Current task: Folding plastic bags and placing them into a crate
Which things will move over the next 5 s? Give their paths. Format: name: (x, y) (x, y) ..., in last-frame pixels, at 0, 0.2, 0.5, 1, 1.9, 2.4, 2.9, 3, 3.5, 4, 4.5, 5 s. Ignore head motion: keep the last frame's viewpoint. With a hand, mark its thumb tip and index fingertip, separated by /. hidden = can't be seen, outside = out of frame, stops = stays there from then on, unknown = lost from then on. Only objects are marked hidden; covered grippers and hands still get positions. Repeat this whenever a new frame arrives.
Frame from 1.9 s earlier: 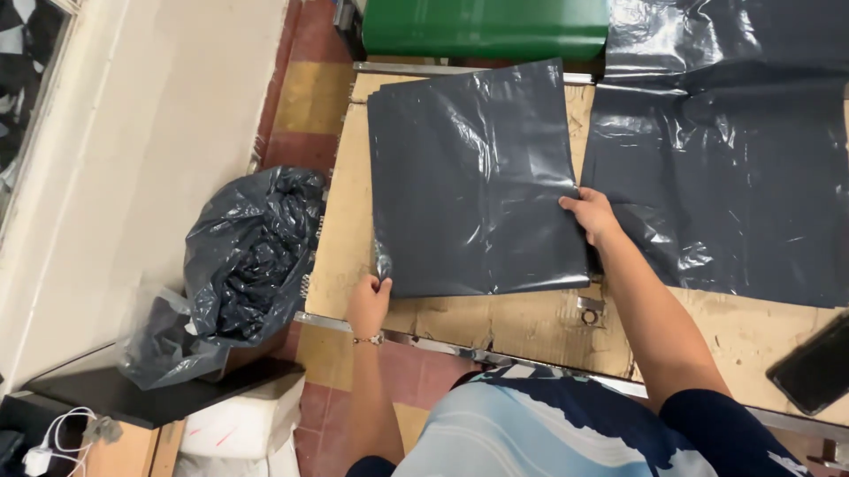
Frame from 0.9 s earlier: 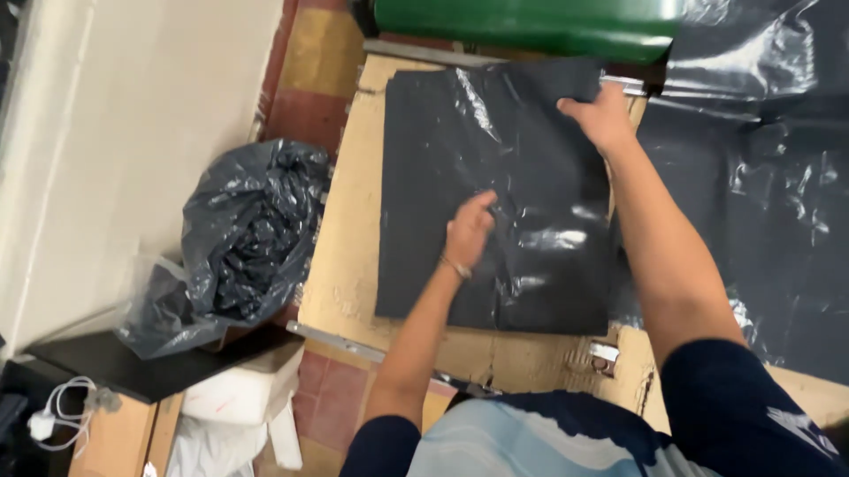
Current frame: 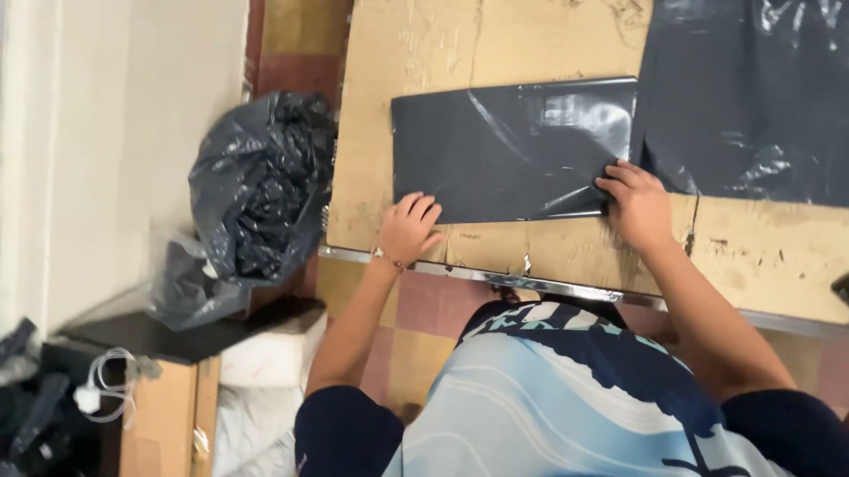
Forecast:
dark gray plastic bag: (512, 151) (520, 155) (536, 197) (540, 173) (470, 148) stops
dark gray plastic bag: (749, 99) (749, 99) (749, 99) (749, 99) (766, 43) (811, 62) (804, 194) (776, 180) (661, 123) (680, 118) (705, 171) (688, 189)
left hand: (445, 234)/(441, 205) (449, 239)/(443, 240) (513, 258)/(509, 251) (485, 159)/(462, 145) (713, 207)/(716, 149) (662, 194)/(675, 173) (782, 266)/(699, 242) (725, 110)/(709, 85) (594, 42)/(576, 45) (733, 156)/(744, 115) (568, 71)/(604, 84) (588, 116)/(582, 120)
right hand: (610, 195)/(598, 184) (538, 236)/(529, 203) (507, 288)/(499, 264) (585, 207)/(574, 212) outside outside outside outside (846, 5)/outside (825, 11)/outside outside outside/(828, 227)

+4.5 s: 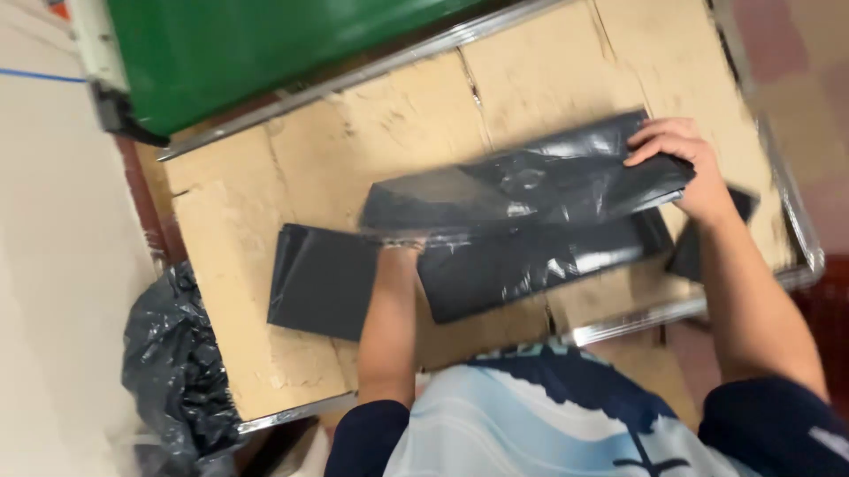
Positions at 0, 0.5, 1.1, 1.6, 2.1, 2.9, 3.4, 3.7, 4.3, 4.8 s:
dark gray plastic bag: (528, 205) (533, 225) (544, 233) (599, 221) (606, 253) (324, 292) (327, 310) (402, 352) outside outside
left hand: (373, 181)/(415, 170) (401, 219)/(400, 222) (508, 334)/(498, 327) (539, 188)/(524, 203) (568, 227)/(561, 219) (286, 260)/(267, 264) (307, 262)/(288, 239) (378, 358)/(392, 333) outside outside
right hand: (640, 164)/(631, 166) (656, 227)/(632, 222) (502, 323)/(502, 284) (627, 273)/(607, 272) (605, 281)/(609, 272) (373, 318)/(376, 297) (345, 403)/(318, 375) (414, 381)/(427, 299) outside outside

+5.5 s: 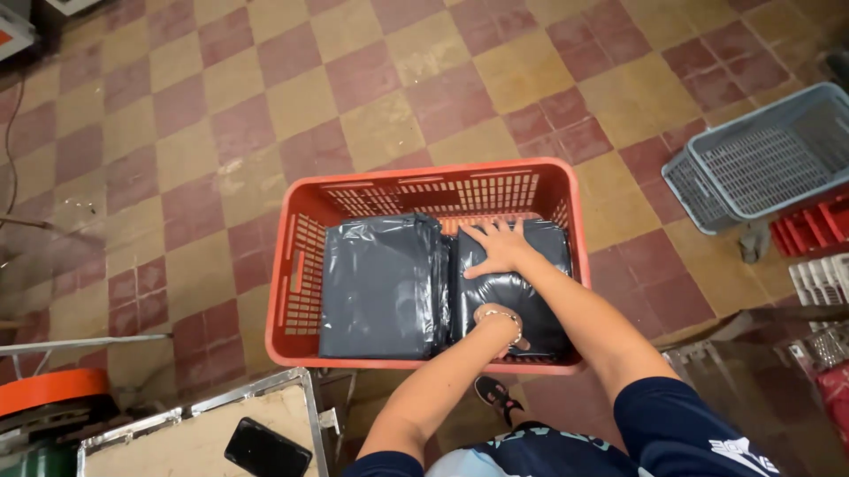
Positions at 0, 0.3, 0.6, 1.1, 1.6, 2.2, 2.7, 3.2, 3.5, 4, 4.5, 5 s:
left hand: (534, 358)/(509, 335) (514, 362)/(498, 354) outside outside outside outside outside outside outside outside outside outside
right hand: (464, 279)/(462, 227) (453, 253)/(463, 225) (322, 412)/(336, 408) outside outside outside outside outside outside outside outside outside

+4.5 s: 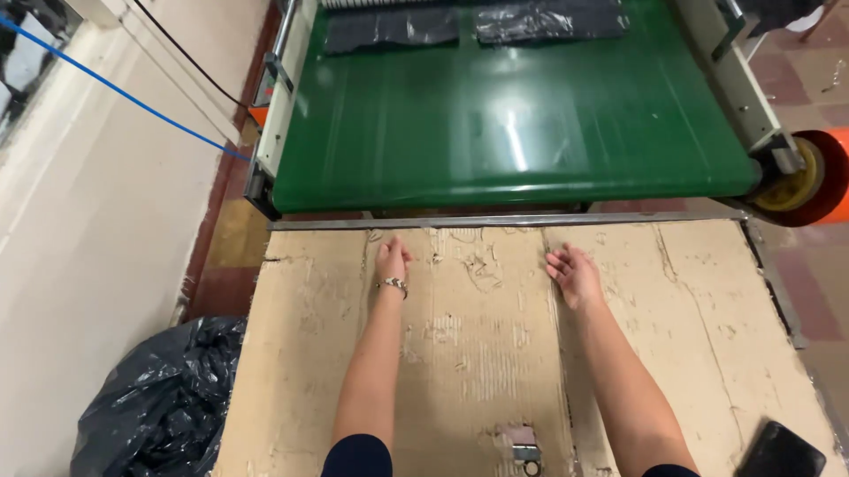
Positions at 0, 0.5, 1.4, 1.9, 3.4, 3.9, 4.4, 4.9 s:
dark gray plastic bag: (393, 29) (393, 29) (345, 370) (368, 349) (381, 329) (376, 386) (398, 409) (389, 403)
left hand: (397, 235)/(401, 247) (364, 214)/(380, 215) outside (294, 323)/(284, 304) (417, 396)/(407, 361) (275, 330)/(307, 331) (318, 368)/(293, 349) (359, 447)/(337, 391)
right hand: (571, 244)/(564, 242) (571, 207)/(556, 214) (445, 416)/(445, 404) (470, 352)/(472, 350) (442, 265)/(467, 221) (477, 390)/(460, 389) (498, 454)/(480, 435) (441, 396)/(448, 355)

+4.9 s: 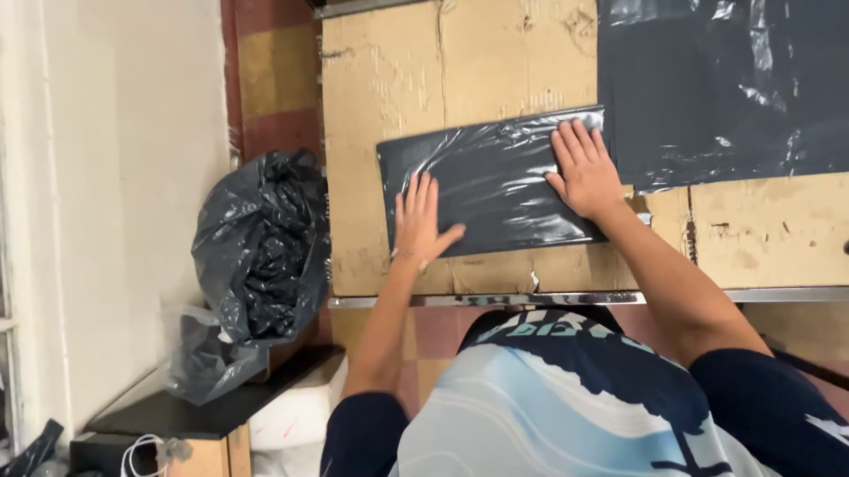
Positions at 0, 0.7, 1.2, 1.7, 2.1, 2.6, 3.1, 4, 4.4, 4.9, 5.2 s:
dark gray plastic bag: (494, 183) (505, 210) (449, 223) (441, 216) stops
dark gray plastic bag: (727, 90) (727, 90) (712, 101) (664, 65) (679, 58) (688, 58) (711, 150) (623, 120) (641, 114) (633, 144) (645, 131)
left hand: (462, 231)/(435, 182) (421, 189)/(449, 214) (425, 193)/(407, 169) (659, 180)/(638, 145) (712, 199)/(680, 141) (644, 147)/(678, 127) (739, 288)/(744, 290) (557, 100)/(542, 103) (537, 182)/(541, 169) (547, 223)/(540, 213) (548, 209)/(546, 207)
right hand: (544, 176)/(553, 132) (527, 248)/(522, 252) (742, 170)/(752, 160) (829, 117)/outside outside (825, 129)/(832, 139) (832, 266)/(835, 229) (797, 9)/outside (832, 143)/(846, 143) (809, 213)/(831, 215) (839, 200)/(848, 210)

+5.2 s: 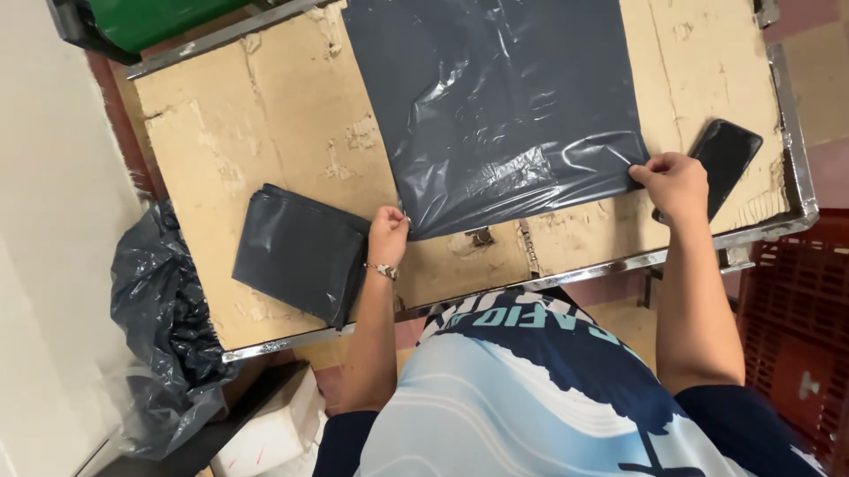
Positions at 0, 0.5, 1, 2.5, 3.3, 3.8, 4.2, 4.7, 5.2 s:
dark gray plastic bag: (501, 109) (499, 100) (498, 77) (522, 145) (567, 147) (592, 148) (437, 218) (300, 245) (296, 259)
left hand: (405, 220)/(401, 220) (422, 217)/(413, 226) (420, 220)/(409, 214) (417, 158)/(387, 135) (508, 89)/(520, 147) (548, 120)/(535, 98) (370, 256)/(329, 234) (257, 218)/(239, 221) (274, 221)/(254, 198)
right hand: (636, 170)/(645, 178) (647, 168)/(652, 175) (470, 78)/(465, 31) (655, 159)/(651, 150) (582, 222)/(575, 211) (603, 207)/(601, 205) (488, 215)/(489, 178) (343, 259)/(349, 237) (312, 307)/(298, 262)

